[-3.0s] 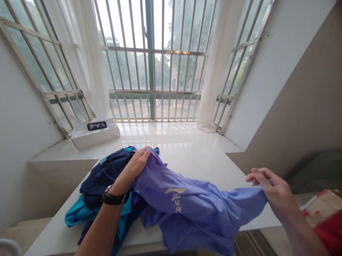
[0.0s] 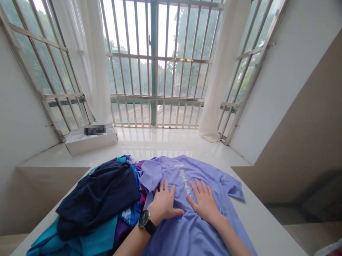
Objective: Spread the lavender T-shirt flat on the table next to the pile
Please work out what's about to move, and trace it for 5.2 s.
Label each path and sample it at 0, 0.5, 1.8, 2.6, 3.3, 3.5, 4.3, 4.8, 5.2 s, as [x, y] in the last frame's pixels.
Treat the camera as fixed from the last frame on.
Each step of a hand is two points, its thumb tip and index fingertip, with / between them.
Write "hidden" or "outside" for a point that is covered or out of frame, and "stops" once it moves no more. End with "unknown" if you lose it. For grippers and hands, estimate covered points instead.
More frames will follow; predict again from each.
lavender T-shirt: [192, 210] [195, 211] [188, 204] [185, 205] [186, 202] [186, 203] [188, 206] stops
left hand: [185, 214]/[175, 185] [186, 216]/[176, 193] [140, 166]/[140, 167] [141, 160]/[139, 160] [122, 165]/[123, 165] [134, 166]/[136, 160] [158, 180]/[155, 171] [161, 178]/[155, 169] [179, 186]/[175, 172]
right hand: [187, 196]/[191, 182] [176, 170]/[174, 171] [178, 170]/[178, 168] [175, 171]/[176, 166] [181, 172]/[181, 170] [178, 175]/[182, 167] [179, 174]/[181, 166] stops

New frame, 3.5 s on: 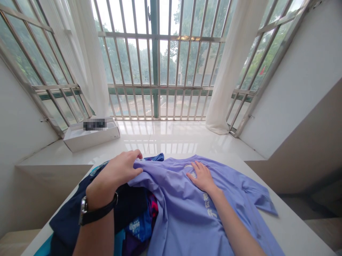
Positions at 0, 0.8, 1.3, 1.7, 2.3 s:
left hand: [140, 169]/[141, 161] [168, 182]/[164, 171] [171, 178]/[163, 167] [192, 188]/[186, 171] [191, 168]/[183, 167]

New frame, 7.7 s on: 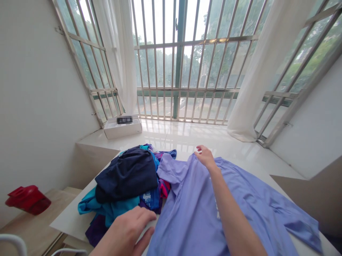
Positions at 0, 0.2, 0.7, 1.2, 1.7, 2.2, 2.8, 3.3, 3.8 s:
lavender T-shirt: [219, 210] [218, 211] [217, 204] [213, 201] [214, 199] [213, 200] [211, 207] [207, 213] [206, 219]
left hand: [153, 212]/[159, 211] [163, 167]/[163, 167] [171, 158]/[168, 157] [164, 142]/[163, 144] [158, 140]/[155, 142] [158, 139]/[157, 142] [154, 139]/[154, 140] [147, 143]/[150, 140] [192, 169]/[189, 166]
right hand: [194, 153]/[194, 149] [177, 162]/[178, 160] [174, 161]/[175, 163] [187, 159]/[187, 159] [188, 165]/[189, 161] [190, 165]/[192, 157] [197, 166]/[201, 157] [221, 186]/[227, 176] [221, 184]/[226, 174]

